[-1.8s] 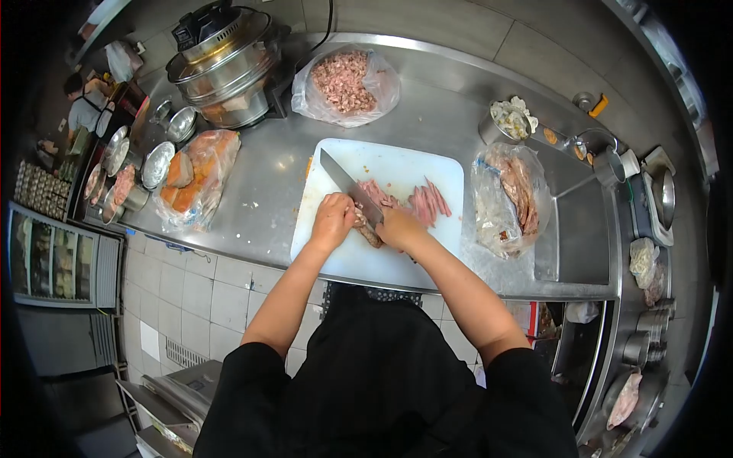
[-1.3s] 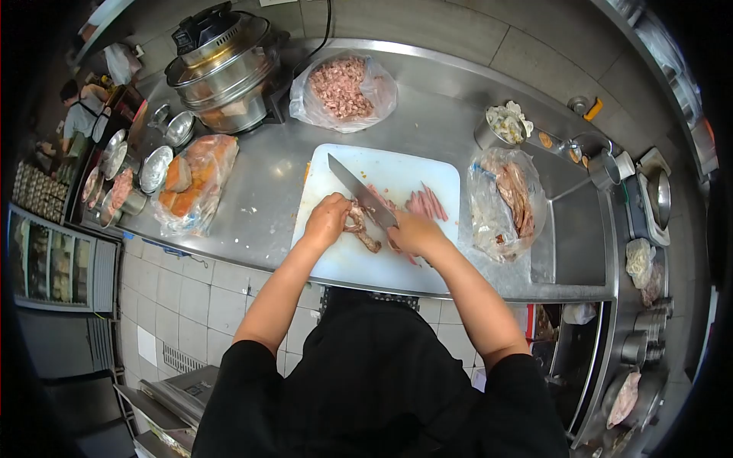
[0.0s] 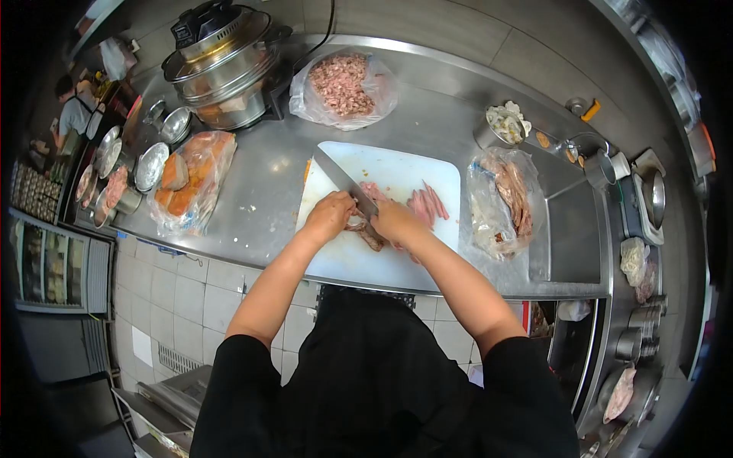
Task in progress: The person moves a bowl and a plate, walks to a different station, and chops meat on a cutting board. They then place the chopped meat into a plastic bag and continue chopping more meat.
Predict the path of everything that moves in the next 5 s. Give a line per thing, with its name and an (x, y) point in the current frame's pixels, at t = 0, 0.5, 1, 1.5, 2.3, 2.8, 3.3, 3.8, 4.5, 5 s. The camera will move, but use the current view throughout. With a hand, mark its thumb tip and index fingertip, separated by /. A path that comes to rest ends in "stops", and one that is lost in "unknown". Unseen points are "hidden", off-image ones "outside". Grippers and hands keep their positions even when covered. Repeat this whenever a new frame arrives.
large kitchen knife: (353, 190) (372, 209) (373, 194) (390, 197) (367, 206) (361, 195) (375, 200) (372, 189) (361, 212) (361, 210)
pink meat pieces: (363, 220) (363, 222) (357, 226) (366, 220) (374, 208) (373, 208) (377, 210) (379, 216) (380, 208) (380, 208)
left hand: (349, 211)/(351, 209) (349, 214)/(351, 211) (339, 225)/(343, 215) (345, 215)/(347, 209) (356, 222)/(358, 213) (357, 218)/(359, 213) (361, 212)/(362, 210) (358, 217)/(361, 212) (358, 233)/(361, 228) (359, 231)/(359, 231)
right hand: (374, 217)/(381, 211) (398, 237)/(399, 230) (388, 223)/(391, 217) (406, 232)/(411, 232) (391, 241)/(398, 236) (384, 231)/(392, 226) (400, 234)/(405, 231) (389, 222)/(396, 219) (393, 247)/(395, 243) (388, 244)/(392, 244)

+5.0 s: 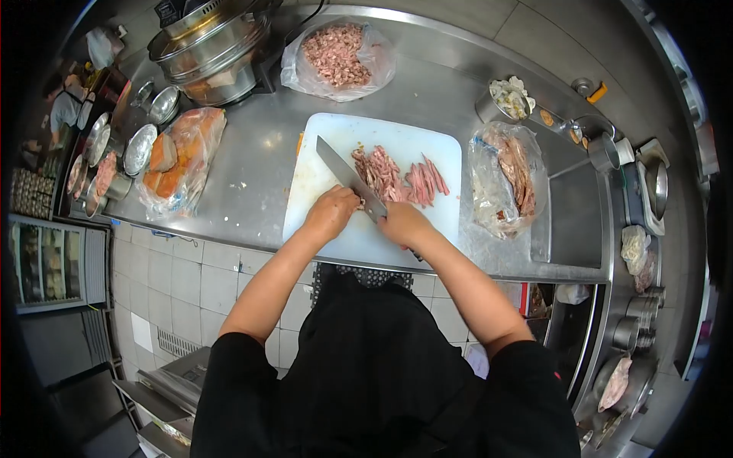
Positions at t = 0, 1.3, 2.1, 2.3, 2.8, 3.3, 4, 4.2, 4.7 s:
large kitchen knife: (356, 184) (403, 189) (438, 186) stops
pink meat pieces: (377, 182) (396, 209) (384, 201) (386, 198) (383, 196) (386, 200) (387, 190) (379, 192) (382, 194)
left hand: (354, 206)/(354, 206) (395, 168)/(377, 154) (396, 228)/(407, 196) (399, 224)/(409, 194) (409, 217)/(413, 212) (400, 172)/(399, 161) (411, 198)/(412, 193) (385, 171)/(385, 167) (394, 223)/(400, 184)
right hand: (385, 220)/(390, 221) (421, 237)/(424, 228) (450, 230)/(454, 224) stops

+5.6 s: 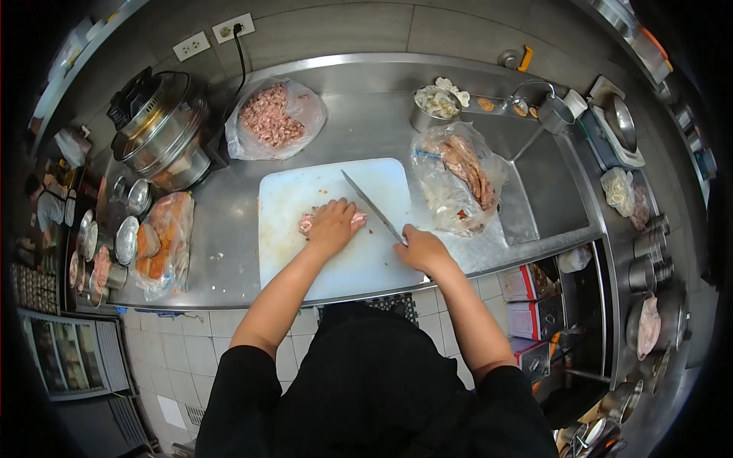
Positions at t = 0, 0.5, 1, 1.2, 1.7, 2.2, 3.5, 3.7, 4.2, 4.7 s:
large kitchen knife: (377, 211) (378, 207) (359, 194) (353, 199) (351, 189) (349, 204) (351, 213) (346, 213) (342, 208) (353, 227)
left hand: (365, 226)/(353, 207) (353, 217)/(351, 212) (352, 215)/(350, 211) (353, 216)/(351, 211) (351, 217)/(349, 212) (346, 216)/(344, 211) (339, 216)/(335, 211) (339, 216)/(335, 210) (339, 216)/(336, 210) (329, 216)/(326, 210)
right hand: (398, 246)/(407, 238) (398, 238)/(411, 238) (373, 220)/(385, 218) (366, 232)/(378, 229) (364, 222)/(375, 220) (367, 242)/(378, 240) (369, 240)/(380, 236) (363, 250)/(373, 245) (355, 249)/(366, 243) (372, 257)/(385, 251)

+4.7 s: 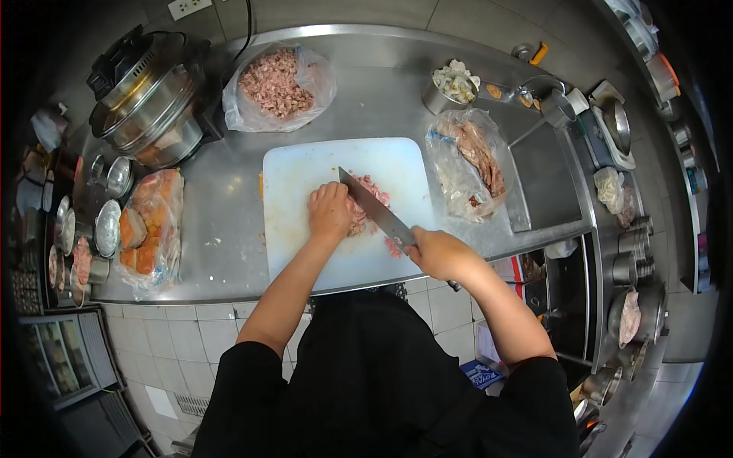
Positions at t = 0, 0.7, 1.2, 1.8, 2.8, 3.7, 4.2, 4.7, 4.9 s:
large kitchen knife: (380, 213) (352, 190) (357, 205) (360, 189) (361, 188) (361, 189) (360, 189) (367, 215) (342, 190)
left hand: (346, 198)/(344, 192) (349, 201)/(345, 194) (340, 201)/(339, 194) (351, 226)/(356, 218) (346, 221)/(351, 213) (335, 211)/(334, 207) (338, 201)/(336, 194) stops
right hand: (403, 246)/(413, 239) (369, 230)/(377, 224) (384, 244)/(390, 240) (375, 227)/(379, 218) (375, 227)/(378, 219) (376, 227)/(380, 219) (377, 227)/(381, 220) (393, 250)/(400, 247) (365, 223)/(372, 219)

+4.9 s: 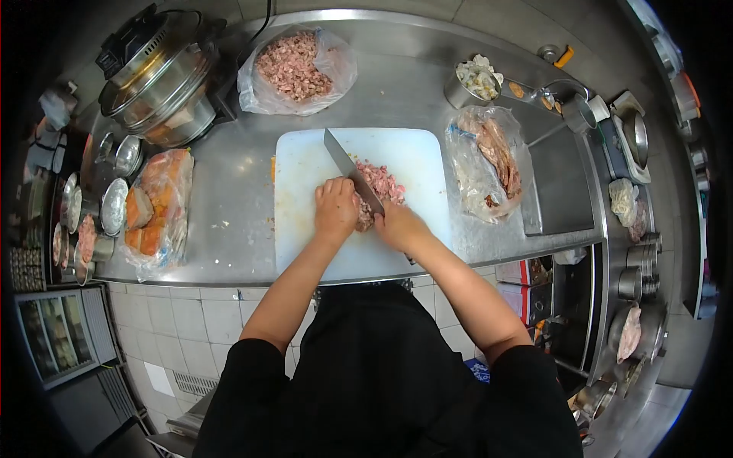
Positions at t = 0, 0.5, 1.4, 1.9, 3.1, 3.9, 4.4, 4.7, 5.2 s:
large kitchen knife: (357, 180) (362, 185) (375, 212) (381, 179) (350, 190) (343, 178) (339, 186) (355, 210) (347, 209)
left hand: (353, 195)/(351, 187) (350, 196)/(349, 187) (344, 197)/(342, 190) (366, 209)/(344, 187) (346, 205)/(343, 198) (341, 206)/(338, 200) (339, 206)/(335, 201) (336, 209)/(333, 204) (334, 213)/(330, 209)
right hand: (379, 216)/(386, 211) (383, 223)/(389, 220) (403, 250)/(409, 245) (398, 220)/(397, 214) (382, 231)/(387, 226) (374, 208)/(377, 203) (366, 220)/(371, 213) (388, 241)/(389, 231) (379, 238)/(384, 232)

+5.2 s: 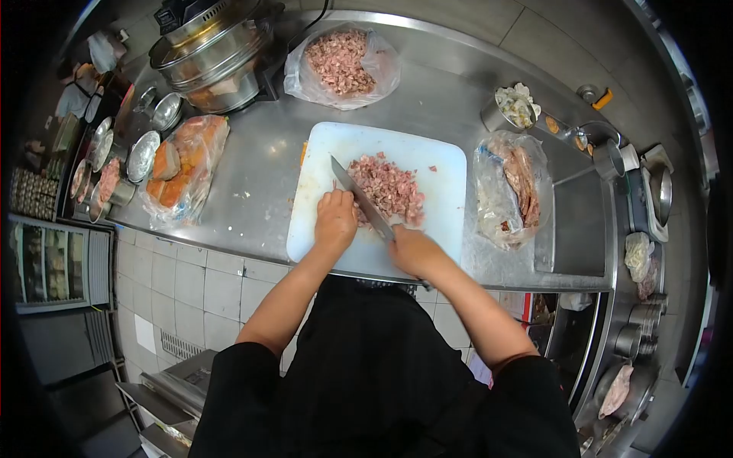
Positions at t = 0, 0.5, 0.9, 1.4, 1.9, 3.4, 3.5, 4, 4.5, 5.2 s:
large kitchen knife: (365, 204) (360, 202) (370, 206) (354, 189) (354, 178) (424, 193) (426, 194) (416, 226) (479, 254) (402, 248)
left hand: (352, 205)/(350, 201) (349, 209)/(348, 203) (344, 213)/(343, 206) (339, 215)/(337, 212) (339, 217)/(337, 214) (408, 195)/(398, 163) (417, 206)/(409, 169) (407, 184)/(398, 151) (412, 220)/(407, 193) (398, 211)/(392, 187)
right hand: (390, 238)/(397, 234) (386, 240)/(389, 237) (398, 242)/(401, 239) (380, 227)/(385, 223) (374, 217)/(377, 214) (416, 236)/(414, 238) (417, 235)/(416, 237) (436, 262)/(440, 253) (487, 305)/(492, 300) (405, 277)/(405, 275)

